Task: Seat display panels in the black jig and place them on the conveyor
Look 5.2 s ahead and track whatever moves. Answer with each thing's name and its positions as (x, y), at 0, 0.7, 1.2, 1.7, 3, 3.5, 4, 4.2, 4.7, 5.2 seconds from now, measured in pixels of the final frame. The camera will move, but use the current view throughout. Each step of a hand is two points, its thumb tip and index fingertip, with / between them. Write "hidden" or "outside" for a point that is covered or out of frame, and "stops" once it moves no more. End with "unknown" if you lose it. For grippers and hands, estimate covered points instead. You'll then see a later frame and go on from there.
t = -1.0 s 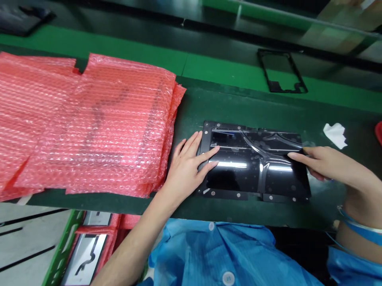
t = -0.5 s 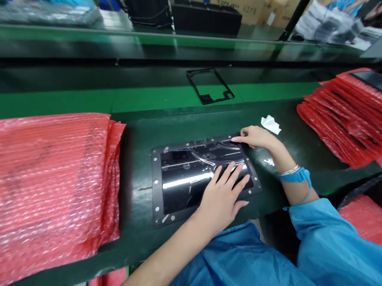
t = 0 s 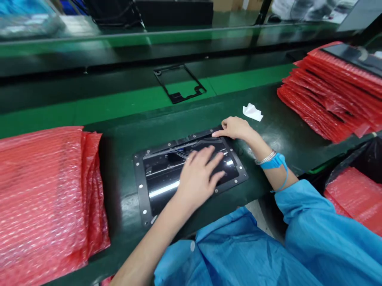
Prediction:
black display panel: (188, 171) (185, 184) (114, 202) (145, 160) (166, 73) (122, 90) stops
black display panel: hidden hidden hidden hidden hidden hidden outside outside (19, 210) hidden
thin black plastic frame: (180, 83) (180, 83) (180, 83) (180, 83) (180, 83) (180, 83) (86, 104) (74, 103) (197, 168) (193, 175)
pink bubble wrap sheet: (39, 203) (39, 203) (39, 203) (39, 203) (39, 203) outside outside outside outside outside
left hand: (219, 171)/(219, 155) (184, 164)/(180, 149) (99, 169)/(134, 168) (90, 163)/(111, 163) unknown
right hand: (212, 134)/(225, 135) (209, 139)/(219, 142) unknown

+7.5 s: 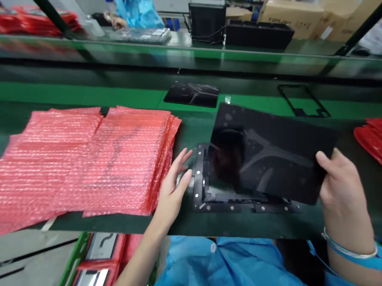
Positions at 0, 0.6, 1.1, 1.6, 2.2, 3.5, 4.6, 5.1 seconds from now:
black display panel: hidden (246, 178) (245, 176) (244, 175) (241, 173) (273, 163) (169, 81) (155, 90)
thin black plastic frame: (303, 101) (303, 101) (303, 101) (303, 101) (303, 101) (303, 101) (303, 101) (229, 95)
pink bubble wrap sheet: (125, 161) (125, 161) (125, 161) (125, 161) (125, 161) (125, 161) (109, 154) (58, 161)
left hand: (192, 171)/(187, 149) (211, 187)/(204, 160) (209, 187)/(212, 170) (207, 182)/(213, 170) (284, 212)/(287, 191) (208, 132)/(206, 142) (125, 154)/(121, 148) unknown

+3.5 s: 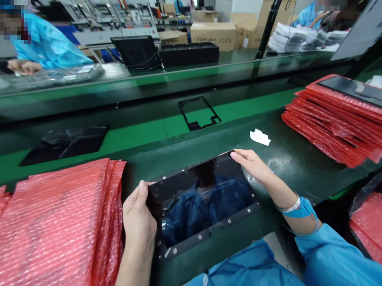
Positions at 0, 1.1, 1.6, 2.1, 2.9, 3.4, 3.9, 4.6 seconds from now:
black display panel: (200, 199) (81, 142) (66, 158) stops
black display panel: hidden hidden outside outside (10, 275) (36, 256) hidden hidden
thin black plastic frame: (199, 113) (199, 113) (164, 122) (161, 128) (204, 202) (205, 204) (216, 193) (216, 193)
pink bubble wrap sheet: (57, 226) (16, 260) outside outside hidden hidden hidden hidden
left hand: (145, 180)/(153, 185) (49, 245)/(48, 236) unknown
right hand: (229, 156)/(231, 163) (137, 131)/(144, 131) (165, 135)/(171, 130) (190, 145)/(185, 134) (248, 204)/(226, 200) (243, 204)/(229, 200) (208, 225)/(197, 230) (207, 206)/(206, 211)

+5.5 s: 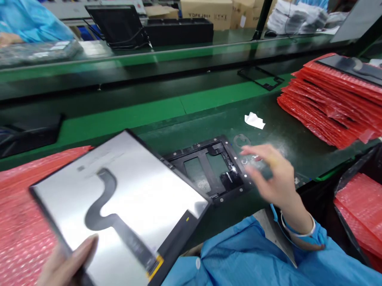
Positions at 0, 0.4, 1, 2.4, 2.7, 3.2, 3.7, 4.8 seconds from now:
black display panel: hidden (115, 222) (184, 191) (189, 184) (191, 183) (188, 180) (190, 181) (204, 149)
right hand: (245, 170)/(239, 156) (187, 219)/(169, 217) (218, 161)/(222, 155) (213, 160)/(218, 152) (214, 159)/(229, 159) (220, 141)/(234, 145) (217, 145)/(230, 143) (216, 122)/(221, 140)

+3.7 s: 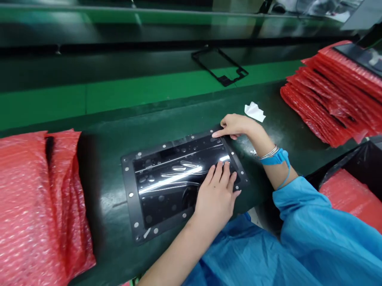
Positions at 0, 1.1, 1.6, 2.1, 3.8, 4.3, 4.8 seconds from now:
black display panel: (182, 180) (208, 155) (145, 135) outside outside stops
thin black plastic frame: (220, 66) (220, 66) (220, 66) (220, 66) (189, 185) stops
pink bubble wrap sheet: (25, 211) (25, 211) (25, 211) (25, 211) outside hidden hidden
right hand: (212, 136)/(227, 136) (218, 112)/(220, 133) (204, 133)/(207, 145) (79, 58)/(83, 74) (226, 191)/(209, 189) (223, 189)/(207, 185) (220, 190)/(210, 183)

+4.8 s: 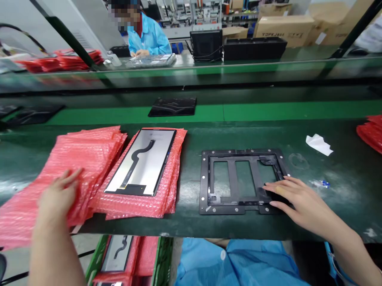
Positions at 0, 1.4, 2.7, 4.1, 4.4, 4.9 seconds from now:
black display panel: (142, 161) (139, 160) (216, 164) (259, 180) stops
right hand: (272, 198)/(262, 189) (279, 169)/(273, 165) (305, 180)/(300, 164) (278, 169)/(280, 163) (277, 169)/(280, 163) (275, 167)/(278, 161)

